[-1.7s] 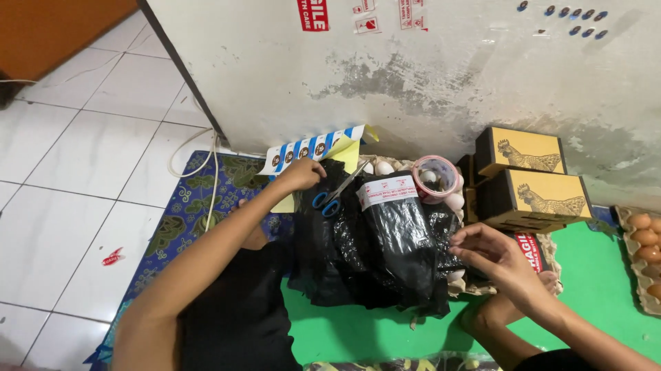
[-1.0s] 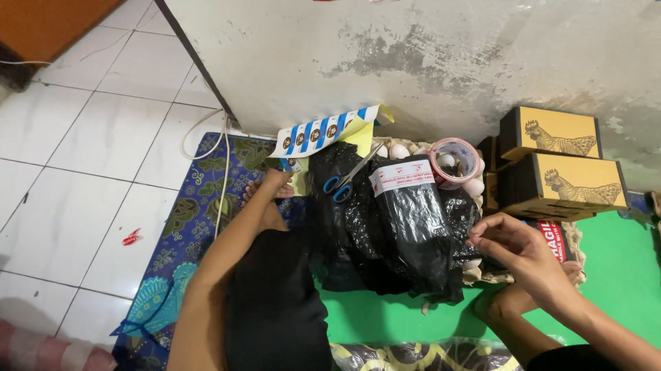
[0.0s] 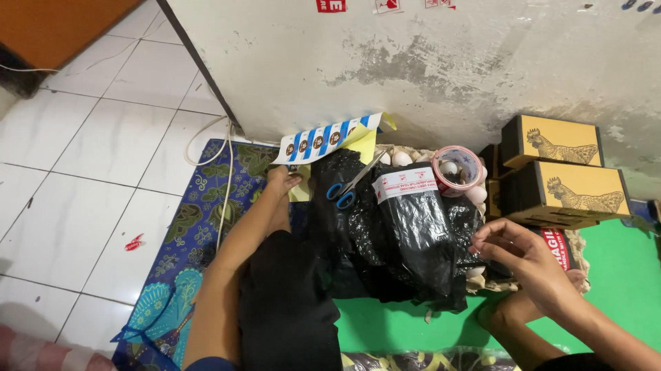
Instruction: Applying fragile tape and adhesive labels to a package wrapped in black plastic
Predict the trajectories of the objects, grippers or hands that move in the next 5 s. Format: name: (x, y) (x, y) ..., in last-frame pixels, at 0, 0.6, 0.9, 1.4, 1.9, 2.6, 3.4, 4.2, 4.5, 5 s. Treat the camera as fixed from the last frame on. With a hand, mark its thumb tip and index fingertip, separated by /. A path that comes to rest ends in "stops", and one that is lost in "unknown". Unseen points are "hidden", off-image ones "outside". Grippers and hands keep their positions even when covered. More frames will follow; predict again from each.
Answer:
blue and white adhesive label: (292, 169) (290, 164) (294, 166) (289, 164) (293, 153) (332, 110) (476, 200) (477, 183) (475, 184) (461, 192)
left hand: (284, 170)/(288, 171) (279, 158)/(287, 166) (288, 169)/(290, 169) (281, 162)/(281, 166) (267, 144)/(270, 150) (315, 91)/(316, 88) (458, 177)/(448, 179) (447, 174)/(448, 165) (443, 169)/(445, 162) (442, 162)/(438, 150)
right hand: (485, 250)/(479, 242) (477, 249)/(471, 240) (477, 250)/(472, 244) (475, 251)/(471, 243) (472, 251)/(466, 243) (480, 229)/(475, 212) (507, 213)/(513, 176) (503, 207)/(542, 166) (514, 205)/(534, 173) (502, 211)/(521, 186)

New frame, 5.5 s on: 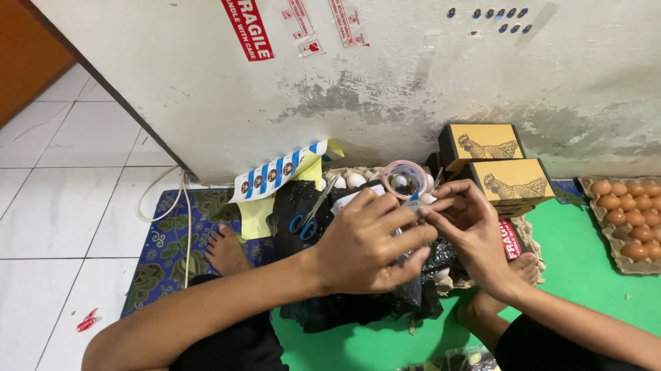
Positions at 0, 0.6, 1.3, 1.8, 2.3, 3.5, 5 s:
blue and white adhesive label: (411, 203) (403, 197) (404, 198) (404, 201) (407, 208) (400, 215) (405, 210)
left hand: (433, 247)/(433, 230) (420, 231)/(401, 215) (407, 219)/(402, 221) (403, 220)/(400, 223) (398, 219)/(398, 223) (407, 220)/(396, 212) (390, 217)/(390, 225)
right hand: (423, 213)/(437, 194) (418, 217)/(431, 203) (420, 217)/(435, 202) (421, 220)/(438, 202) (425, 223)/(445, 206) (428, 221)/(444, 205) (425, 228)/(451, 219)

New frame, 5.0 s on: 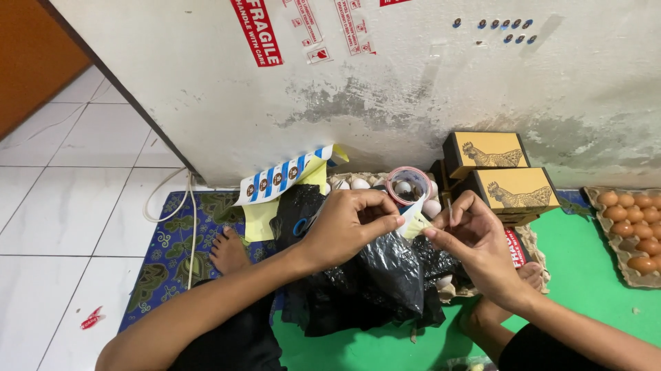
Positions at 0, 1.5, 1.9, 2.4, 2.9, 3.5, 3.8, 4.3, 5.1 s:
blue and white adhesive label: (410, 214) (400, 201) (379, 193) (401, 216) (394, 204) (386, 195) (395, 210) (396, 210) (388, 199)
left hand: (396, 221)/(395, 229) (383, 200)/(385, 211) (371, 193)/(370, 203) (393, 214)/(390, 222) (377, 202)/(376, 212) (367, 188)/(366, 202) (375, 200)/(373, 213) (376, 202)/(376, 216) (376, 195)/(376, 208)
right hand: (430, 233)/(455, 225) (433, 230)/(466, 230) (449, 216)/(453, 202) (415, 239)/(424, 217) (422, 238)/(441, 222) (431, 235)/(430, 215) (426, 229)/(432, 214) (438, 221)/(439, 218) (394, 264)/(399, 236)

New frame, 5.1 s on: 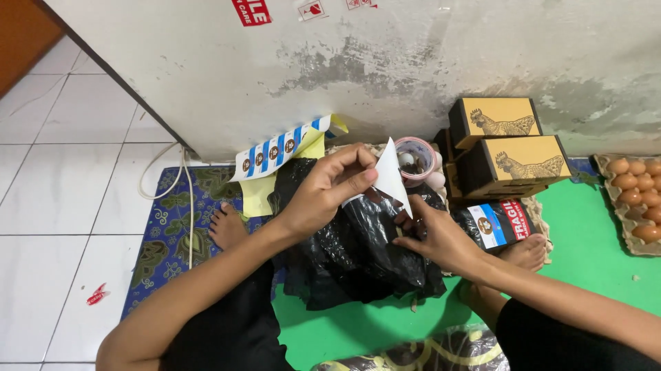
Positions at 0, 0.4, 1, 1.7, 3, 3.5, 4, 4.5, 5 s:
blue and white adhesive label: (390, 177) (383, 175) (379, 167) (406, 193) (398, 213) (399, 205) (418, 213) (428, 191) (405, 203)
left hand: (377, 173)/(377, 188) (374, 171)/(374, 183) (369, 165)/(367, 177) (395, 184)/(397, 192) (379, 184)/(381, 200) (379, 183)/(377, 194) (387, 186)/(392, 162) (406, 215)/(397, 204) (380, 210)/(378, 213)
right hand: (397, 242)/(402, 213) (441, 202)/(438, 171) (435, 209)/(434, 190) (421, 210)/(427, 181) (418, 228)/(418, 192) (416, 211)/(432, 165) (428, 201)/(436, 176) (422, 201)/(443, 176) (426, 202)/(433, 183)

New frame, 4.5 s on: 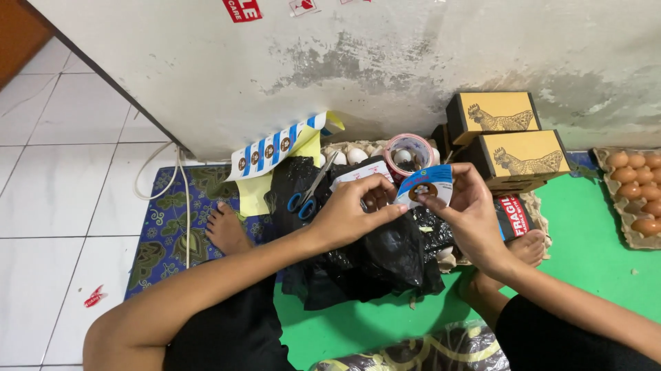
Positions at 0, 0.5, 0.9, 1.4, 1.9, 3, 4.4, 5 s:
blue and white adhesive label: (424, 188) (403, 200) (393, 223) stops
package wrapped in black plastic: (388, 237) (388, 237) (388, 237) (388, 237) (388, 237) (388, 237) (375, 223) (377, 222)
left hand: (403, 211)/(394, 201) (378, 207)/(375, 210) (364, 226)/(364, 231) (363, 225)/(362, 238) (363, 227)/(360, 239) (354, 231)/(339, 237) (371, 236)/(351, 234) (356, 218)/(343, 229)
right hand: (419, 198)/(439, 173) (423, 199)/(430, 180) (416, 225)/(417, 201) (415, 224)/(415, 196) (417, 222)/(418, 195) (422, 227)/(422, 198) (403, 233)/(411, 195) (415, 224)/(413, 197)

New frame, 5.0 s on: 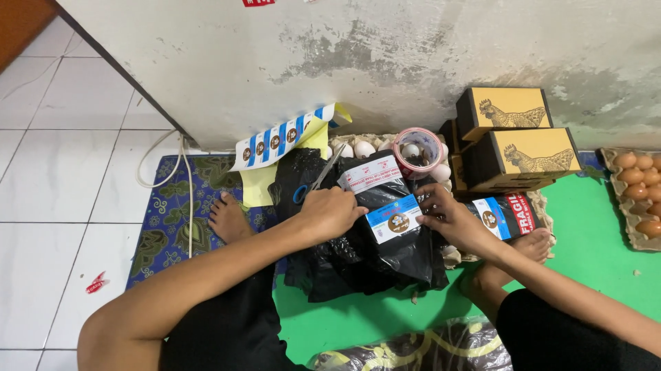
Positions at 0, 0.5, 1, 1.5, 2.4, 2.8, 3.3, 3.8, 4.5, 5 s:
blue and white adhesive label: (395, 218) (395, 218) (384, 228) (369, 234) (380, 200) (378, 207) (382, 206) hidden hidden hidden
package wrapped in black plastic: (388, 217) (389, 217) (378, 222) (380, 220) (417, 195) (408, 201) (415, 197) (420, 203) (431, 204) (423, 202)
left hand: (361, 212)/(346, 223) (376, 204)/(357, 211) (358, 248)/(415, 208) (359, 233)/(420, 206) (420, 238)/(399, 138) (417, 246)/(404, 140) (415, 236)/(410, 153) (417, 234)/(435, 191) (420, 241)/(434, 202) (419, 218)/(422, 193)
right hand: (420, 220)/(419, 192) (405, 225)/(419, 195) (414, 216)/(411, 186) (438, 189)/(425, 172) (434, 204)/(459, 150) (429, 209)/(446, 158) (438, 197)/(462, 153) (445, 187)/(462, 160) (456, 182)/(467, 165) (423, 211)/(454, 169)

